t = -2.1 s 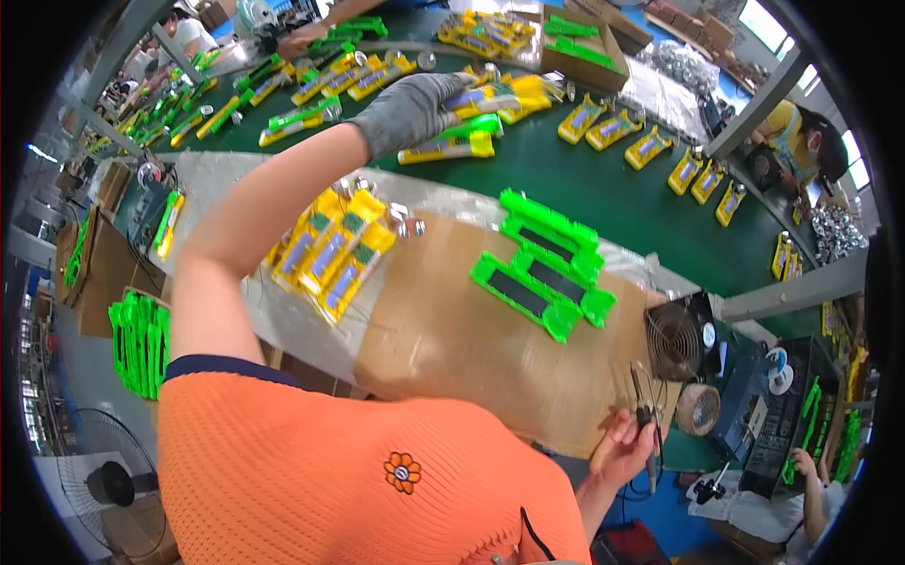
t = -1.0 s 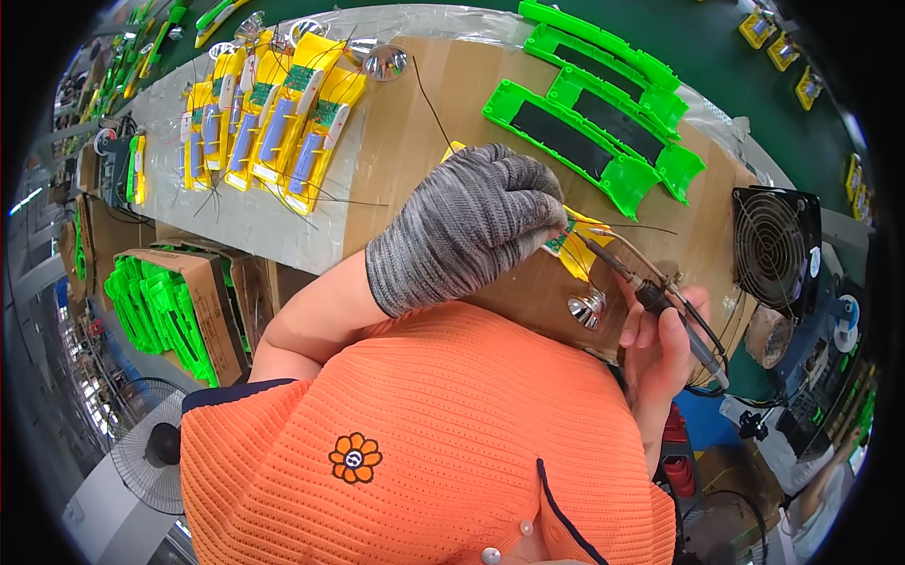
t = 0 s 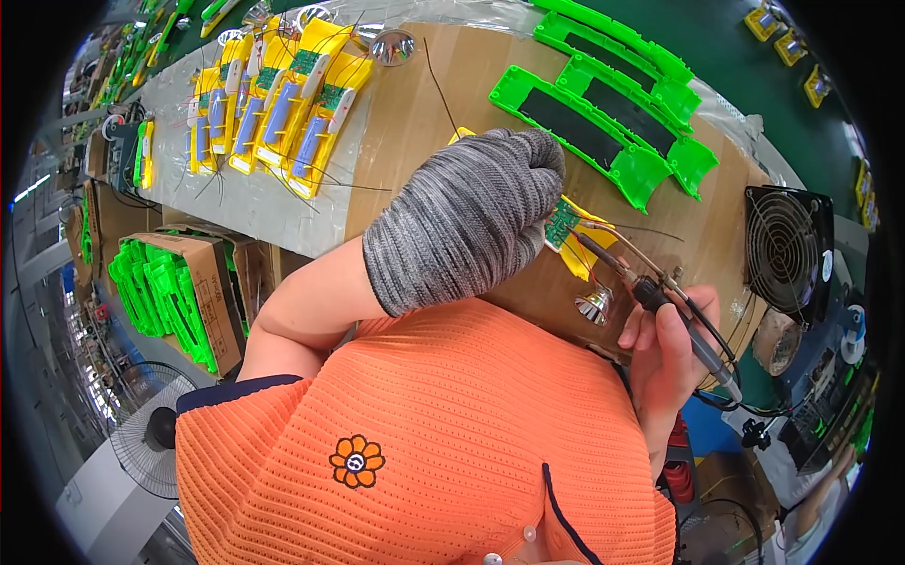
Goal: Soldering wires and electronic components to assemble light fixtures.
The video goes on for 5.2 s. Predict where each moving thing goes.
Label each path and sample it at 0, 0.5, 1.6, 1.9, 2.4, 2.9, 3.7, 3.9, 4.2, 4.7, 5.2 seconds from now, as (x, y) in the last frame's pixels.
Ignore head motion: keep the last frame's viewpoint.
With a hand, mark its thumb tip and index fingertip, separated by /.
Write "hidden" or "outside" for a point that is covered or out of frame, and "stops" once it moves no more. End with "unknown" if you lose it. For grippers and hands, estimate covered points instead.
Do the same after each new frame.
soldering iron: (649, 294) (633, 288) (739, 322) (749, 320) (723, 266) (734, 272) (679, 273) (674, 268) (671, 264) (675, 264) (687, 270)
yellow lamp housing with battery and circuit board: (540, 205) (539, 206) (539, 205) (536, 223) stops
green cover with black panel: (575, 130) (575, 130) (575, 130) (596, 156) (607, 169) (610, 172) (609, 217) stops
left hand: (541, 221)/(542, 205) (535, 225)/(545, 202) (536, 221)/(546, 207) (549, 166)/(561, 150) (559, 134)/(579, 116) (633, 207)/(653, 197) (588, 194)/(590, 187) (579, 186)/(570, 182) (584, 185)/(575, 179) (590, 190)/(578, 183) (582, 184)/(571, 178)
right hand: (668, 306)/(677, 299) (645, 303)/(661, 298) (753, 347)/(747, 349) (761, 341)/(752, 348) (741, 289)/(741, 277) (750, 296)/(745, 290) (698, 281)/(704, 280) (692, 276)/(700, 276) (688, 271)/(696, 274) (692, 271)/(699, 273) (702, 277)/(709, 276)

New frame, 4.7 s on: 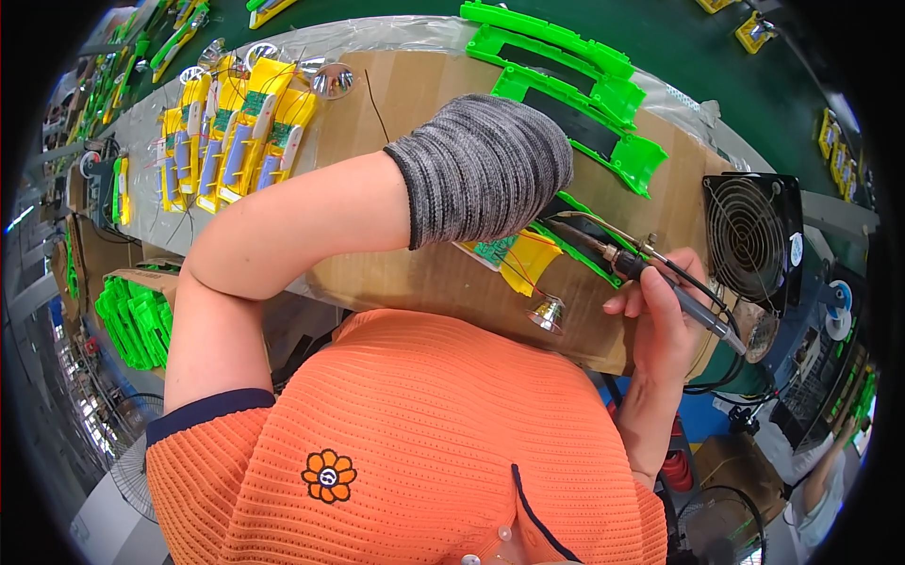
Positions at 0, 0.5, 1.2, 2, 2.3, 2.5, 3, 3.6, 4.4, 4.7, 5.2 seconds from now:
soldering iron: (629, 266) (643, 270) (664, 298) (677, 328) (656, 316) (652, 312) (659, 318) (675, 269) (637, 340) (625, 335) (610, 326)
yellow lamp housing with battery and circuit board: (481, 242) (481, 242) (481, 242) (481, 242) (481, 242) (481, 242) (481, 242) (481, 242) (524, 231) (528, 231) (532, 232)
green cover with black panel: (563, 222) (563, 222) (563, 222) (573, 224) (576, 227) (576, 227) (576, 227) (575, 202) (567, 190) stops
left hand: (533, 201)/(522, 195) (526, 196)/(516, 190) (519, 202)/(533, 184) (585, 259)/(590, 246) (578, 248)/(576, 232) (580, 249)/(575, 235) (577, 246)/(568, 236) (579, 212)/(565, 204) (510, 242)/(531, 225) (514, 256)/(532, 250) (518, 254)/(533, 241)
right hand: (647, 271)/(656, 271) (659, 276)/(667, 273) (678, 311)/(685, 305) (689, 341)/(692, 335) (668, 328)/(677, 324) (663, 323)/(674, 320) (669, 327)/(677, 324) (691, 290)/(688, 286) (651, 358)/(656, 344) (640, 350)/(648, 340) (619, 337)/(634, 336)

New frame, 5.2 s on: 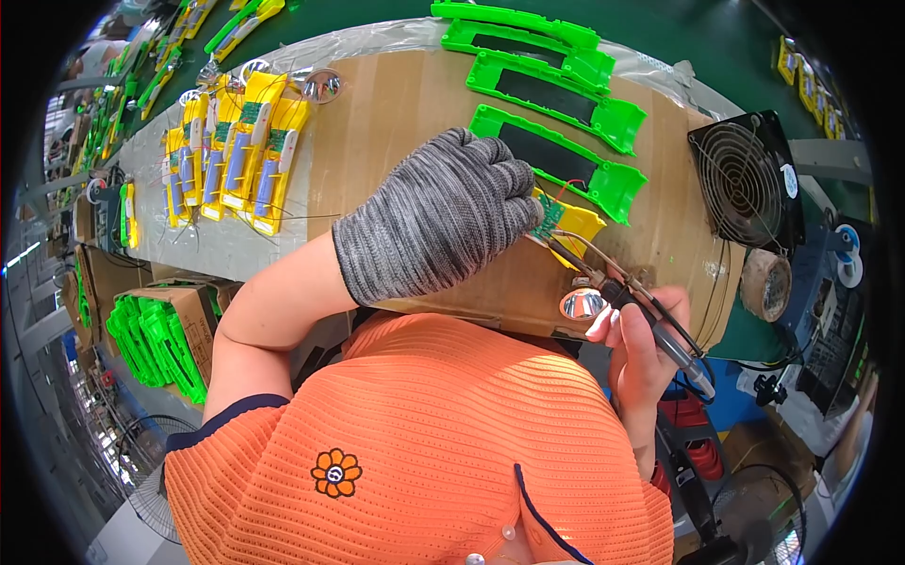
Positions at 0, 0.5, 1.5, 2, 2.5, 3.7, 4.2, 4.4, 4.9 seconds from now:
soldering iron: (617, 294) (614, 292) (699, 284) (699, 283) (704, 284) (709, 279) (625, 332) (598, 304) (573, 290)
yellow lamp housing with battery and circuit board: (526, 209) (526, 208) (518, 230) outside outside outside hidden hidden hidden
green cover with black panel: (552, 158) (552, 158) (542, 204) outside outside outside hidden hidden hidden
green cover with black panel: (527, 52) (527, 52) (527, 52) (527, 52) (509, 110) (484, 103) stops
green cover with black panel: (516, 21) (516, 21) (516, 21) (516, 21) (468, 51) (456, 58) stops
left hand: (511, 227)/(525, 212) (508, 227)/(522, 212) (476, 234)/(538, 193) outside (513, 156)/(559, 91) (410, 232)/(439, 194) (458, 237)/(467, 220) stops
right hand: (627, 304)/(643, 302) (628, 307)/(640, 302) (713, 298)/(704, 301) (714, 298)/(708, 300) (717, 300)/(715, 291) (721, 300)/(720, 301) (645, 351)/(653, 328) (615, 316)/(627, 305) (588, 300)/(605, 292)

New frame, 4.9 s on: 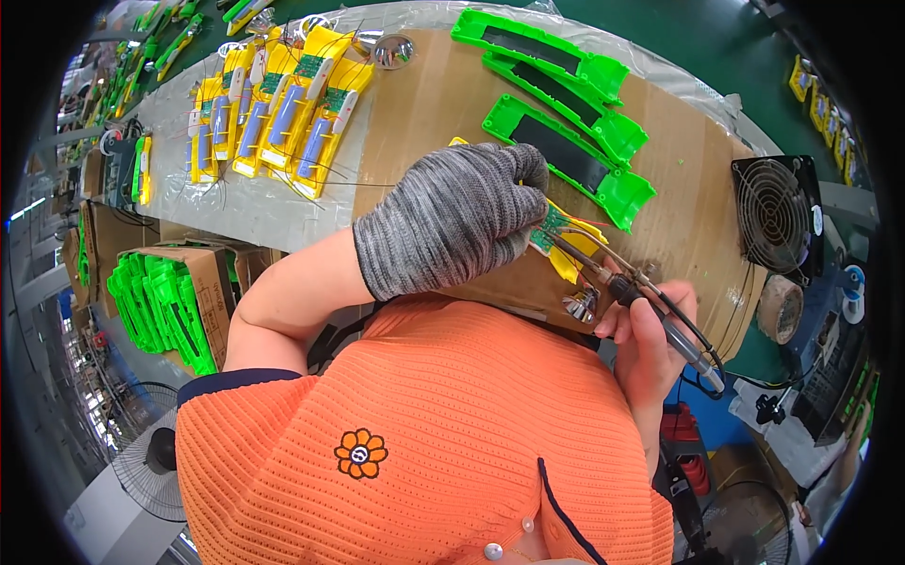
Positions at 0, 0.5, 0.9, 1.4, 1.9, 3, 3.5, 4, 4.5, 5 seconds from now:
soldering iron: (624, 291) (621, 289) (648, 298) (710, 308) (707, 285) (664, 262) (667, 264) (702, 284) (703, 284) (714, 299)
green cover with black panel: (566, 155) (566, 155) (566, 155) (574, 160) (608, 203) (608, 231) (608, 231) (608, 231) (608, 231) (612, 219)
left hand: (523, 227)/(535, 212) (522, 226)/(536, 213) (519, 227)/(537, 212) (512, 144)/(522, 130) (585, 216)/(605, 206) (562, 197)/(560, 195) (562, 201)/(556, 198) (559, 198)/(557, 195) (574, 225)/(590, 209) (615, 238)/(616, 229)
right hand: (637, 302)/(651, 296) (635, 298)/(647, 297) (663, 310)/(671, 303) (726, 321)/(723, 311) (722, 301)/(722, 291) (678, 269)/(690, 265) (682, 270)/(691, 267) (715, 294)/(716, 286) (719, 297)/(717, 287) (730, 309)/(729, 305)

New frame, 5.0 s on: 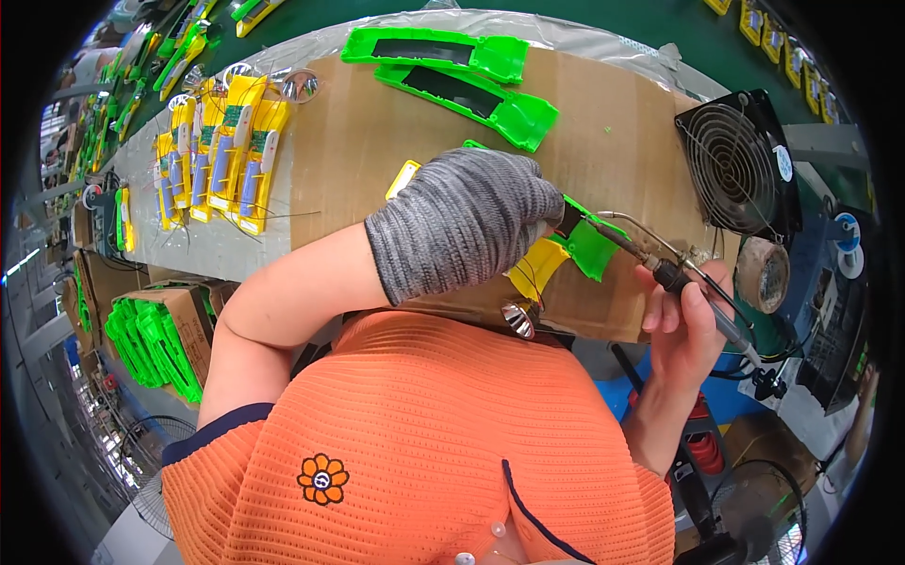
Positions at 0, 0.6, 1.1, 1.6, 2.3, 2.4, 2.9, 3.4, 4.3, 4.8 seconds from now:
soldering iron: (672, 277) (647, 269) (659, 273) (668, 246) (675, 263) (666, 263) (620, 286) (588, 286) (637, 279) (673, 263)
green cover with black panel: (546, 206) (549, 206) (549, 206) (551, 191) (517, 160) (517, 160) (517, 160) (517, 160) (517, 160) (521, 172)
yellow lamp housing with battery and circuit board: (478, 230) (478, 230) (478, 230) (478, 230) (467, 205) (469, 206) (474, 211) (479, 208) (479, 208) (473, 217)
left hand: (541, 227)/(543, 216) (536, 221)/(533, 216) (538, 218)/(539, 215) (530, 197)/(529, 194) (376, 206)/(400, 189) (375, 227)/(392, 210) (471, 238)/(483, 227) (476, 230)/(475, 221) (472, 229)/(477, 220) (462, 181)/(485, 128)
right hand: (690, 286)/(691, 281) (664, 278)/(675, 270) (673, 282)/(684, 275) (687, 255)/(683, 253) (695, 277)/(699, 256) (687, 276)/(687, 268) (639, 298)/(644, 286) (603, 295)/(621, 288) (651, 289)/(659, 278) (694, 278)/(689, 278)

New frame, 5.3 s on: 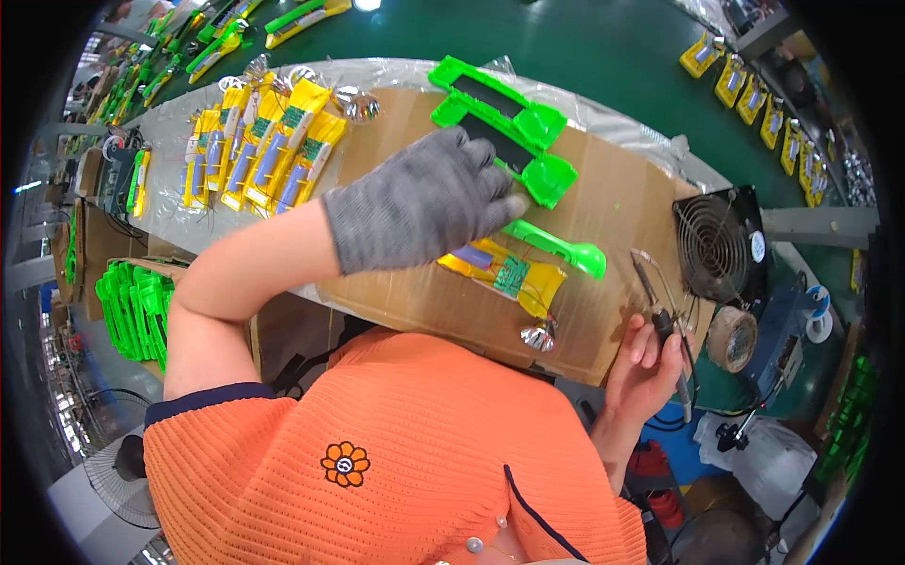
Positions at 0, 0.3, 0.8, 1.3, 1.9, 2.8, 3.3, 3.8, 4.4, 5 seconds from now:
soldering iron: (663, 326) (670, 330) (664, 336) (670, 334) (673, 329) (590, 325) (565, 305) (555, 301) (580, 308) (670, 322)
green cover with black panel: (540, 239) (534, 204) outside outside outside hidden hidden hidden hidden hidden
green cover with black panel: (501, 145) (501, 145) (501, 145) (501, 145) (501, 145) (501, 145) (501, 145) (501, 145) (501, 145) (518, 193)
green cover with black panel: (495, 99) (495, 99) (495, 99) (495, 99) (504, 103) (510, 123) stops
yellow lamp housing with battery and circuit board: (492, 268) (509, 236) (413, 16) (413, 16) (413, 16) hidden hidden hidden hidden hidden
yellow lamp housing with battery and circuit board: hidden outside outside outside (486, 235) (467, 237) stops
left hand: (476, 231)/(525, 198) (453, 222)/(520, 180) outside outside (471, 113)/(489, 87) (464, 251)/(478, 240) (465, 242)/(470, 230) (464, 243)/(472, 229) (463, 243)/(473, 231) (474, 189)/(486, 175)
right hand: (677, 336)/(673, 340) (681, 342)/(682, 338) (681, 346)/(655, 364) (681, 345)/(677, 342) (686, 341)/(677, 349) (606, 337)/(611, 326) (578, 316)/(593, 310) (566, 312)/(584, 305) (593, 319)/(605, 311) (689, 338)/(677, 338)

